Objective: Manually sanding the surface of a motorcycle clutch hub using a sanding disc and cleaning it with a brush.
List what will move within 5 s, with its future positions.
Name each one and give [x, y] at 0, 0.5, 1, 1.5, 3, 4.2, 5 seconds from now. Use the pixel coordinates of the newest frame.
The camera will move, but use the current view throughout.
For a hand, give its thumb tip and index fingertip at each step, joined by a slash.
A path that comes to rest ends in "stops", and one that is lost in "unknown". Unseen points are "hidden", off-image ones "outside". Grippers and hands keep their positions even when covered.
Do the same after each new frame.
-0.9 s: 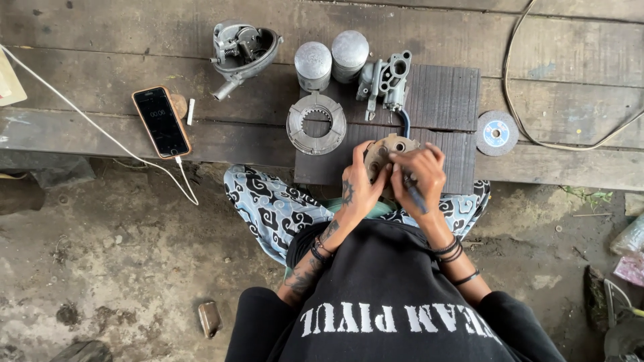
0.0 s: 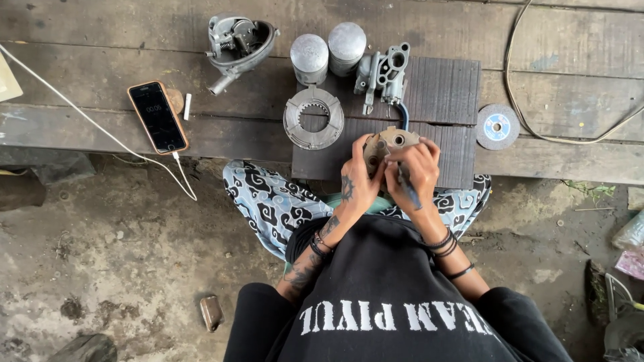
small dark-handled brush: [406, 184] [404, 183] [401, 191] [413, 186] [418, 181] [417, 188] [425, 172]
left hand: [384, 158]/[371, 135] [383, 158]/[370, 135] [382, 159]/[369, 135] [385, 158]/[370, 133] [392, 156]/[385, 126] stops
right hand: [394, 162]/[386, 164] [394, 162]/[387, 163] [392, 163]/[386, 166] [395, 159]/[391, 164] [407, 154]/[400, 156] [404, 161]/[393, 166] [407, 153]/[397, 161]

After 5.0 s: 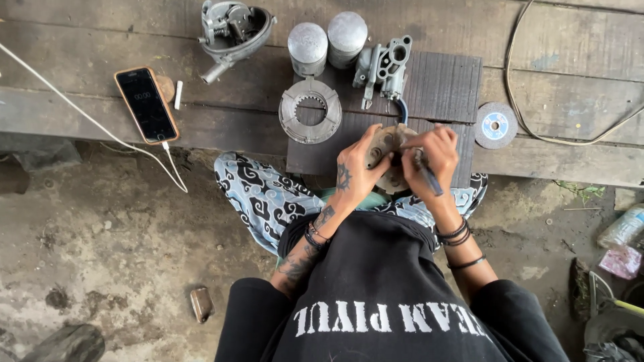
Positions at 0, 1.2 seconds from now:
small dark-handled brush: [425, 172] [427, 118]
left hand: [391, 155]/[380, 124] [251, 137]/[244, 124]
right hand: [407, 152]/[396, 160] [437, 122]/[430, 121]

